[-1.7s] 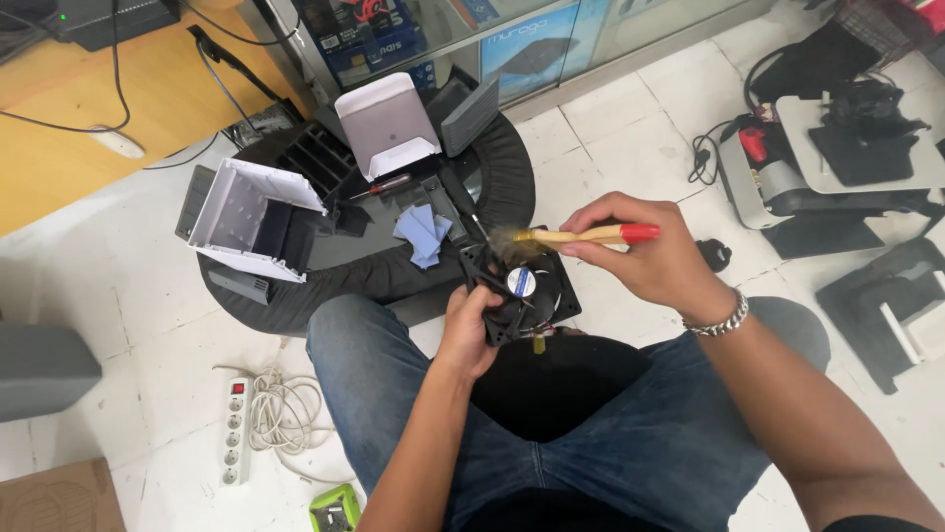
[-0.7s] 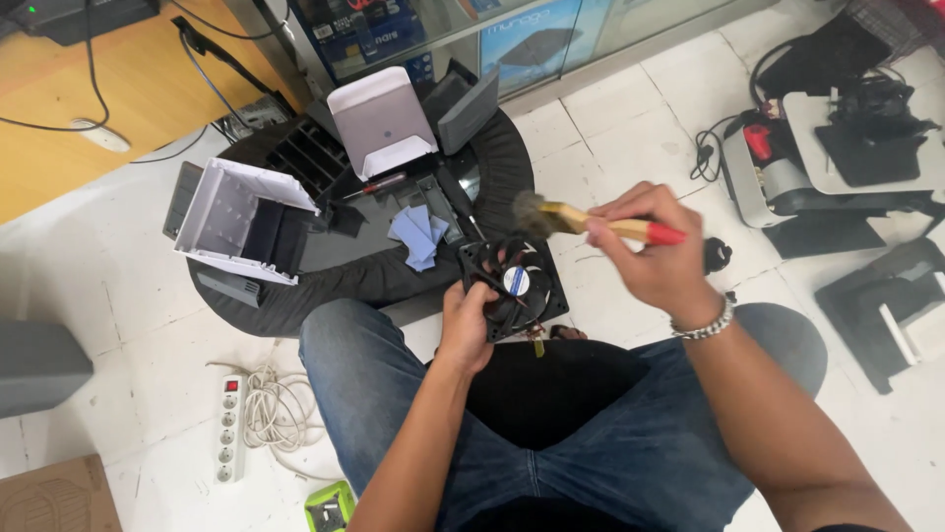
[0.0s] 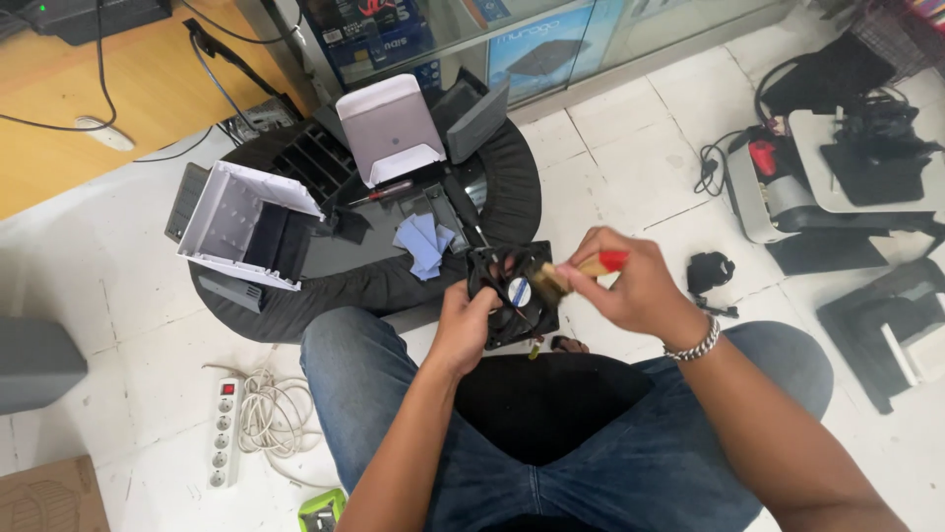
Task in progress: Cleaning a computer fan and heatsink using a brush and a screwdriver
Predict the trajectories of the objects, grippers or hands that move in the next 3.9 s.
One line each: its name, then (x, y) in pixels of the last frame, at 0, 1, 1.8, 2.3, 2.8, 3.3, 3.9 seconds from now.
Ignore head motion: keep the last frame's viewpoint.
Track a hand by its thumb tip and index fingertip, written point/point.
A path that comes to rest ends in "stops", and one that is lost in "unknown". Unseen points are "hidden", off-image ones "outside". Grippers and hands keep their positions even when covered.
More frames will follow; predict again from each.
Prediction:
black computer fan: (515, 293) (501, 278) (513, 283) (517, 276) (514, 278) (512, 282) (505, 288)
wooden paintbrush with red tip: (576, 270) (576, 261) (589, 252) (618, 250) (586, 272) (579, 278) (571, 292)
left hand: (496, 297)/(496, 301) (487, 279)/(487, 262) (490, 298)/(485, 262) (499, 300)/(493, 273) (489, 297)/(482, 281) stops
right hand: (563, 273)/(576, 270) (567, 258)/(586, 259) (581, 240)/(598, 246) (614, 232)/(632, 244) (569, 262)/(586, 272) (563, 272)/(576, 281) (558, 294)/(564, 301)

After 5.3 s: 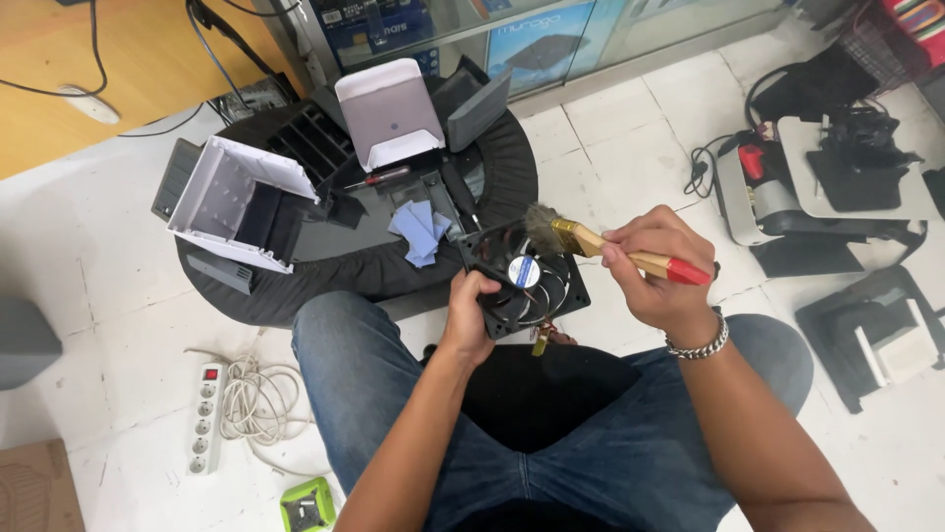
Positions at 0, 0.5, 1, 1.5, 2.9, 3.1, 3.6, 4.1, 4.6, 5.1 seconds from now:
black computer fan: (524, 275) (569, 255) (583, 269) (575, 258) (578, 260) (564, 251) (564, 246) (541, 231) (542, 225) (536, 230)
wooden paintbrush with red tip: (617, 251) (657, 236) (720, 234) (702, 254) (702, 240) (703, 254) (729, 239) (656, 261) (658, 266) (673, 255)
left hand: (500, 283)/(501, 271) (539, 265)/(540, 261) (551, 277)/(554, 268) (546, 262)/(551, 259) (563, 259)/(551, 259) (541, 257)/(531, 259) (541, 263)/(529, 258) (528, 265)/(519, 255) (534, 266)/(528, 246) (527, 263)/(524, 237)
right hand: (601, 245)/(625, 252) (651, 229)/(669, 238) (716, 227)/(733, 232) (692, 244)/(708, 255) (712, 233)/(718, 242) (695, 240)/(713, 251) (737, 218)/(750, 238) (646, 252)/(661, 270) (649, 260)/(659, 277) (668, 241)/(683, 258)

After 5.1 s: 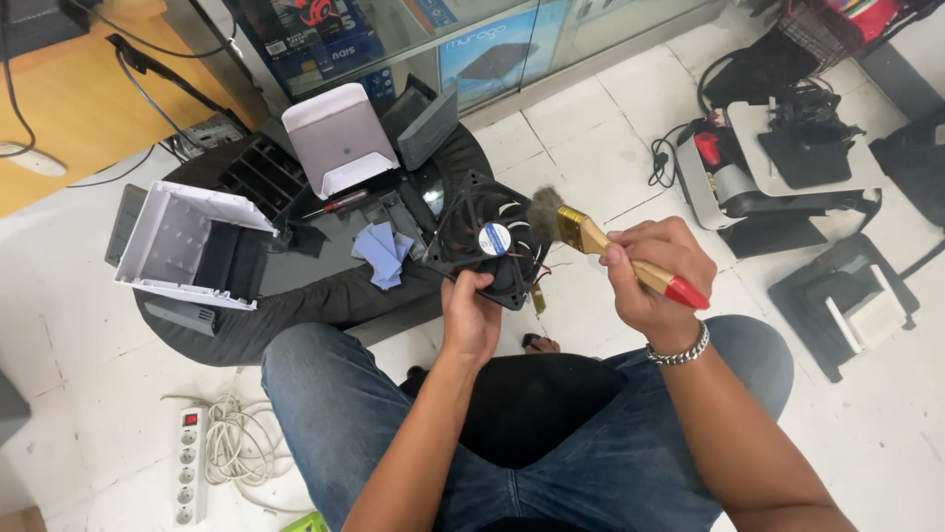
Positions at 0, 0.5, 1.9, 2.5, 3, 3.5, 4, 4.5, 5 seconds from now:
black computer fan: (493, 241) (493, 246) (505, 259) (516, 283) (505, 276) (494, 260) (505, 271) (500, 268) (507, 274)
wooden paintbrush with red tip: (617, 256) (618, 264) (590, 256) (609, 261) (602, 272) (621, 263) (585, 265) (573, 263) (588, 254)
left hand: (487, 274)/(482, 249) (487, 277)/(487, 257) (491, 269)/(488, 284) (495, 286)/(490, 280) (478, 279)/(497, 265) (482, 279)/(481, 271) (494, 282)/(491, 291) stops
right hand: (610, 243)/(627, 258) (608, 251)/(627, 265) (579, 256)/(590, 263) (598, 250)/(615, 260) (589, 268)/(607, 277) (608, 256)/(628, 267) (573, 268)/(585, 271) (562, 266)/(576, 272) (573, 251)/(591, 255)

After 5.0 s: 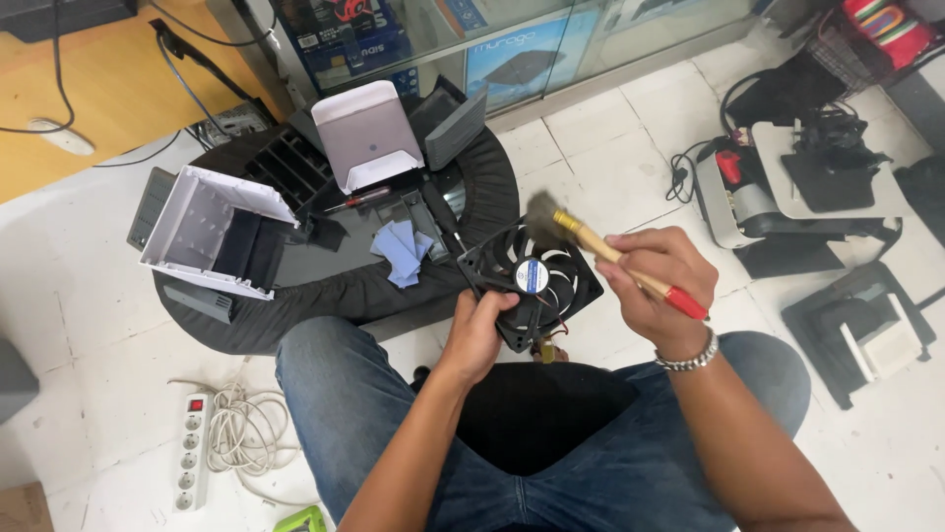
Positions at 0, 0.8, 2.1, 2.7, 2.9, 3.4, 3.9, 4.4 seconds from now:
black computer fan: (530, 279) (532, 289) (520, 277) (524, 275) (527, 281) (523, 280) (536, 299) (536, 298)
wooden paintbrush with red tip: (617, 263) (600, 277) (630, 269) (634, 275) (612, 272) (604, 284) (655, 259) (644, 266)
left hand: (517, 290)/(514, 295) (511, 296)/(505, 297) (504, 288)/(498, 287) (506, 298)/(506, 299) (509, 306)/(505, 304) (513, 300)/(504, 296) (519, 307)/(509, 295) (510, 310)/(511, 294)
right hand: (602, 260)/(620, 264) (579, 279)/(594, 283) (615, 270)/(635, 273) (621, 266)/(644, 277) (595, 269)/(612, 277) (593, 288)/(601, 292) (658, 254)/(675, 257) (637, 265)/(655, 267)

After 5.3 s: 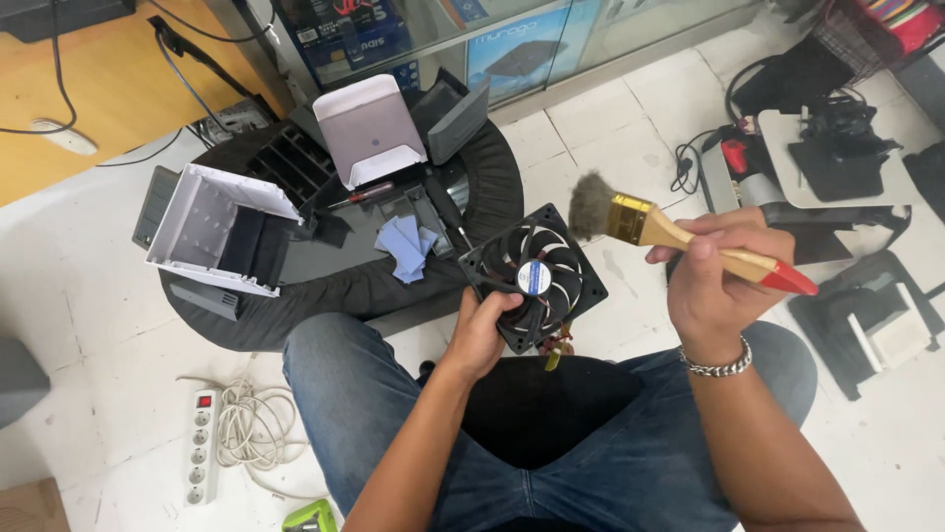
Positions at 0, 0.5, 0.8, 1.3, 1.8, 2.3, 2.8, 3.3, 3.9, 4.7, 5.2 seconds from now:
black computer fan: (533, 278) (521, 274) (522, 273) (529, 275) (531, 286) (535, 277) (527, 277) (528, 289) (542, 285) (504, 275) (467, 244)
wooden paintbrush with red tip: (691, 244) (603, 285) (613, 246) (627, 263) (609, 275) (612, 281) (624, 273) (671, 240) (583, 272) (538, 252) (519, 269)
left hand: (513, 297)/(502, 283) (514, 285)/(505, 283) (517, 289)/(500, 284) (514, 286)/(496, 285) (522, 304)/(513, 300) (516, 301)/(512, 300) (519, 294)/(516, 292) (515, 306)/(512, 297) (515, 298)/(514, 295) (449, 277)/(469, 219) (405, 235)/(415, 196)
right hand: (701, 238)/(699, 243) (589, 287)/(600, 291) (628, 243)/(631, 250) (611, 269)/(628, 269) (591, 279)/(604, 280) (592, 283)/(610, 286) (604, 280)/(621, 280) (679, 228)/(692, 234) (564, 285)/(580, 278) (535, 242)/(546, 243) (509, 271)/(523, 266)

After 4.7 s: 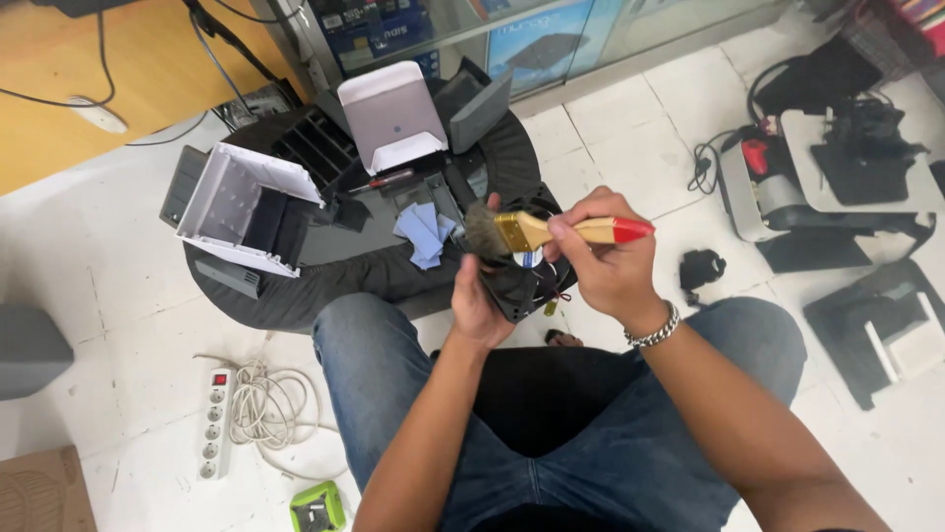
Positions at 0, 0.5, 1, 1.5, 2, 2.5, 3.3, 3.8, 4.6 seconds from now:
black computer fan: (523, 256) (486, 225) (449, 205) (475, 223) (518, 240) (473, 219) (480, 223) (490, 231) (422, 211)
wooden paintbrush with red tip: (560, 231) (540, 246) (536, 278) (648, 169) (602, 193) (626, 185) (620, 190) (564, 228) (540, 277)
left hand: (469, 255)/(489, 200) (426, 213)/(436, 175) (408, 194)/(390, 150) (439, 209)/(426, 159) (481, 220)/(481, 175) (425, 202)/(422, 160) (450, 215)/(425, 172) (457, 226)/(441, 182) (330, 192)/(386, 165)
right hand: (557, 221)/(568, 223) (531, 248)/(545, 243) (527, 287)/(536, 279) (644, 150)/(664, 154) (595, 180)/(614, 182) (621, 176)/(633, 179) (616, 171)/(627, 179) (552, 231)/(563, 234) (508, 292)/(495, 240)

